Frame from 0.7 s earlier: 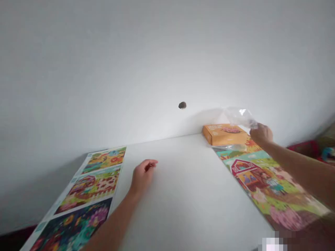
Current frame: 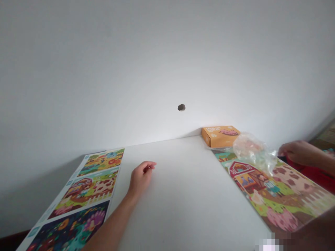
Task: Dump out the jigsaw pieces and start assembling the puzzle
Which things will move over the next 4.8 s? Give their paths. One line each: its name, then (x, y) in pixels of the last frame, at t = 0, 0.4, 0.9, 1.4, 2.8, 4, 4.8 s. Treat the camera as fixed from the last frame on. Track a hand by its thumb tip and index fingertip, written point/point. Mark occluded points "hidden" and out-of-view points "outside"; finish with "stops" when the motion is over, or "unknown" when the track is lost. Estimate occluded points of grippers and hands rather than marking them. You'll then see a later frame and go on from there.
orange puzzle box: (221, 137) (221, 137) (221, 135) hidden (159, 164) (154, 161) (158, 159)
left hand: (151, 169)/(155, 164) (151, 169)/(155, 164) (151, 169)/(156, 165) (151, 169)/(156, 165) (132, 158)/(136, 163) (130, 157)/(132, 164) (133, 160)/(133, 167)
right hand: (287, 149)/(279, 151) (239, 134)/(236, 132) (221, 130)/(223, 131) unknown

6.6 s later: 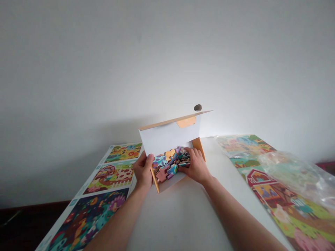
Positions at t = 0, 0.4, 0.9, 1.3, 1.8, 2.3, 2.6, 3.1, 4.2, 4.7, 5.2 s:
orange puzzle box: (173, 156) (174, 156) (166, 153) (165, 151) (165, 151) (169, 152) (170, 152) (170, 152) (171, 150) stops
handful of teal jigsaw pieces: (183, 158) (183, 157) (209, 148) (204, 153) (199, 160) (203, 160) stops
left hand: (152, 156)/(152, 161) (152, 155)/(151, 163) (145, 150)/(148, 156) (144, 150)/(145, 158) (144, 150)/(145, 160) (150, 155)/(150, 157) (152, 157)/(152, 158) (152, 157)/(152, 160) (155, 159)/(153, 159) (155, 159)/(153, 158) (153, 157)/(154, 156)
right hand: (180, 168)/(184, 150) (180, 167)/(184, 149) (200, 146)/(211, 142) (202, 151)/(208, 149) (202, 149)/(205, 145) (176, 169)/(173, 152) (174, 170)/(171, 153) (174, 172)/(172, 161) (166, 180)/(166, 167) (168, 177)/(167, 167) (170, 170)/(168, 164)

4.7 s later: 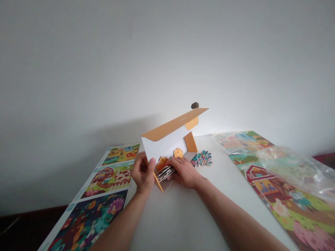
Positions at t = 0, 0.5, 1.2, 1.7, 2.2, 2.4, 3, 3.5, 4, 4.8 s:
orange puzzle box: (171, 149) (171, 148) (151, 143) (147, 141) (160, 144) (164, 143) (166, 142) (167, 142) (170, 142) (170, 142)
bunch of multicolored jigsaw pieces: (167, 172) (168, 166) (184, 156) (176, 168) (184, 174) stops
small stack of orange-backed jigsaw pieces: hidden hidden (164, 154) (161, 153) (164, 155) (165, 156) (161, 161) (159, 164) (163, 166) (159, 163)
left hand: (154, 159)/(152, 158) (151, 158)/(152, 157) (134, 152)/(138, 156) (133, 152)/(136, 157) (145, 155)/(146, 158) (148, 156)/(149, 158) stops
right hand: (167, 177)/(166, 167) (169, 170)/(167, 163) (185, 161)/(185, 157) (178, 171)/(176, 163) (175, 164)/(172, 151) (169, 164)/(167, 149) (166, 163)/(162, 153) (165, 163)/(162, 159) (166, 172)/(163, 164) (162, 160)/(161, 160)

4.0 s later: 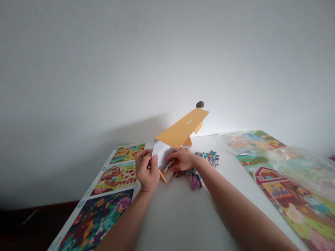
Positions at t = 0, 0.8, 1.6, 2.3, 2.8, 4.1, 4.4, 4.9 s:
orange puzzle box: (175, 142) (175, 142) (158, 143) (165, 148) (162, 144) (237, 138) stops
small stack of orange-backed jigsaw pieces: (169, 165) (164, 163) (172, 149) (170, 159) (162, 187) hidden (167, 173) (179, 168)
left hand: (155, 156)/(157, 157) (155, 156)/(157, 157) (142, 152)/(145, 154) (139, 153)/(141, 150) (139, 153)/(138, 151) (215, 126)/(213, 119) (186, 128)/(187, 126) (171, 162)/(174, 163)
right hand: (171, 172)/(168, 163) (167, 160)/(166, 160) (174, 144)/(177, 149) (169, 156)/(172, 164) (165, 187)/(169, 189) unknown

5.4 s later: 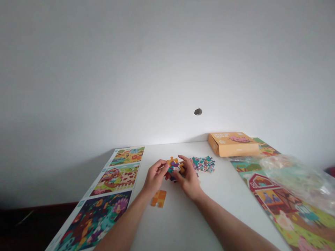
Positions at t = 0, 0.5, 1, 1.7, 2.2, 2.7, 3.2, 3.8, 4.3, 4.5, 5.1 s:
small stack of orange-backed jigsaw pieces: (174, 166) (171, 163) (172, 164) (174, 166) (174, 165) (177, 165) (186, 161) (203, 156) (202, 156) (198, 157) (187, 169)
single orange-backed jigsaw piece: (159, 199) (159, 199) (159, 199) (159, 199) (159, 199) (159, 199) (159, 199) (161, 189) (159, 177) (154, 169) (169, 176)
left hand: (169, 165)/(169, 168) (166, 162)/(166, 164) (165, 162)/(164, 159) (171, 167)/(171, 162) (170, 166)/(171, 164) (167, 168)/(168, 164) (168, 176)/(171, 166) (168, 187)/(163, 180) (165, 180)/(158, 178) (162, 166)/(154, 172) (175, 178)/(172, 177)
right hand: (175, 172)/(179, 157) (177, 169)/(175, 164) (182, 162)/(182, 159) (178, 168)/(179, 158) (178, 167)/(180, 169) (179, 164)/(181, 166) (185, 160)/(189, 156) (202, 154)/(205, 151) (200, 155)/(203, 152) (197, 157)/(199, 151) (187, 166)/(185, 160)

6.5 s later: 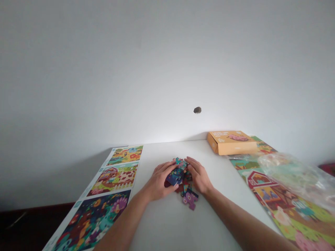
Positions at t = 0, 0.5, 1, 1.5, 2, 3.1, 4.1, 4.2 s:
left hand: (176, 185)/(179, 165) (174, 186)/(179, 166) (173, 185)/(177, 166) (176, 186)/(177, 164) (177, 188)/(175, 162) (175, 181)/(173, 160) (175, 186)/(176, 163) (175, 184)/(176, 163)
right hand: (189, 165)/(183, 159) (181, 183)/(178, 164) (179, 192)/(177, 164) (181, 173)/(180, 164) (179, 191)/(177, 165) (181, 175)/(181, 160) (180, 175)/(178, 165) (181, 172)/(180, 166)

